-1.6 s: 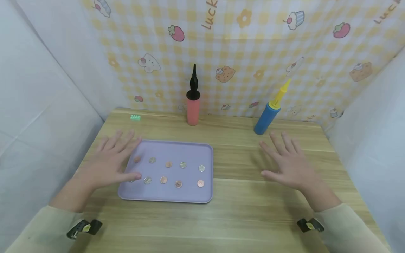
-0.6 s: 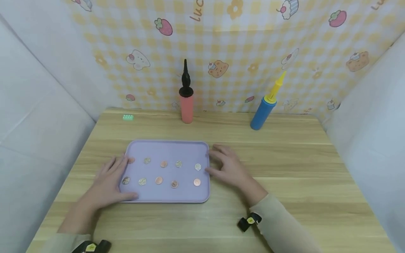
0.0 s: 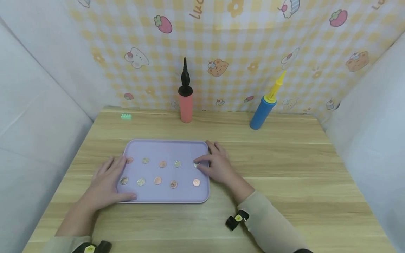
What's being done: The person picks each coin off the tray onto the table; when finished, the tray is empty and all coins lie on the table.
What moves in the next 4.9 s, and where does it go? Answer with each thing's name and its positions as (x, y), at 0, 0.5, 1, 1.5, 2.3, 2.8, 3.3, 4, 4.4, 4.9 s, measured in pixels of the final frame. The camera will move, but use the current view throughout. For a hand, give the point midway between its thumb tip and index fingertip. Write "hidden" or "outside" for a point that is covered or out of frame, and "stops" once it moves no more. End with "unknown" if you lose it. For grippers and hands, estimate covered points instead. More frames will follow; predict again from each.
silver coin: (197, 166) (198, 166) (197, 165) (210, 154) (216, 159) (216, 160) (216, 161) (217, 157) stops
right hand: (193, 165) (196, 167) (193, 166) (205, 155) (213, 160) (212, 160) (212, 160) (193, 183) (193, 186) (194, 188)

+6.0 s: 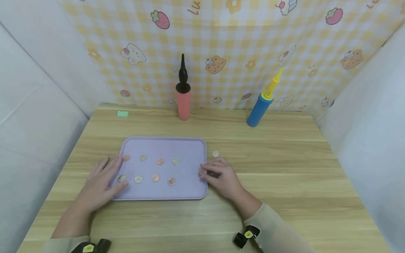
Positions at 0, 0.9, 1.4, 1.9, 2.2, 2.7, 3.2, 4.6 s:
shiny copper coin: (202, 172) (215, 172) stops
right hand: (198, 173) (211, 176) (211, 176) (212, 176) (213, 175) (210, 172) (182, 178) (168, 184)

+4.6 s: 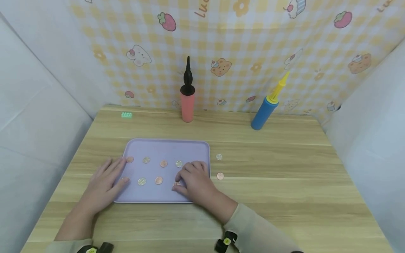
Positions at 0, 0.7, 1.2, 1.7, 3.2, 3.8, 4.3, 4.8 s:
dark copper coin: (177, 184) (176, 184) (175, 181) (178, 178) (200, 175) (223, 166) (235, 158) (236, 156)
right hand: (172, 187) (170, 188) (169, 186) (171, 180) (194, 178) (218, 168) (230, 159) (233, 157)

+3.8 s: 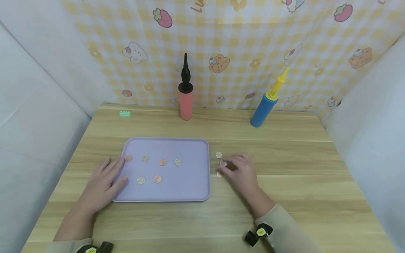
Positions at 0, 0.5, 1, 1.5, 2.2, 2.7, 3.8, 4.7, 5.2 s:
dark copper coin: (223, 164) (234, 156) stops
right hand: (217, 166) (230, 157) (232, 155) (232, 155) (224, 153) (192, 154) (175, 163) (174, 165) (177, 159)

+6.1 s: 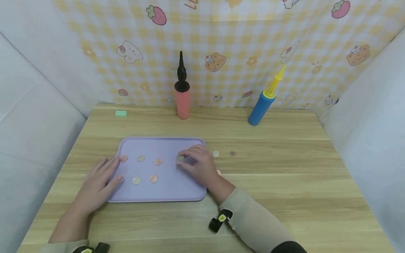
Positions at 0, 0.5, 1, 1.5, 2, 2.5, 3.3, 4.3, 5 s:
pale gold coin: (180, 158) (194, 160) (215, 161) (231, 163) (234, 171) (234, 171) (234, 173) hidden (235, 173)
right hand: (175, 160) (189, 161) (210, 161) (227, 164) (230, 174) (230, 175) (233, 174) (207, 179) (177, 179)

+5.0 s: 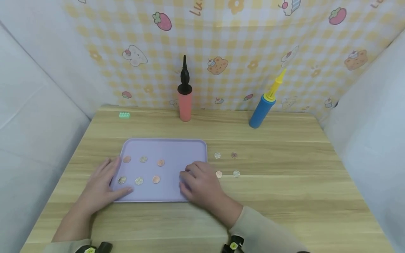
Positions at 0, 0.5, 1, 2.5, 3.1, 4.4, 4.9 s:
copper coin: (156, 179) (156, 179) hidden (157, 177) (158, 172) (179, 176) (212, 166)
right hand: (180, 179) (160, 178) (149, 180) (149, 180) (152, 173) (173, 178) (206, 167)

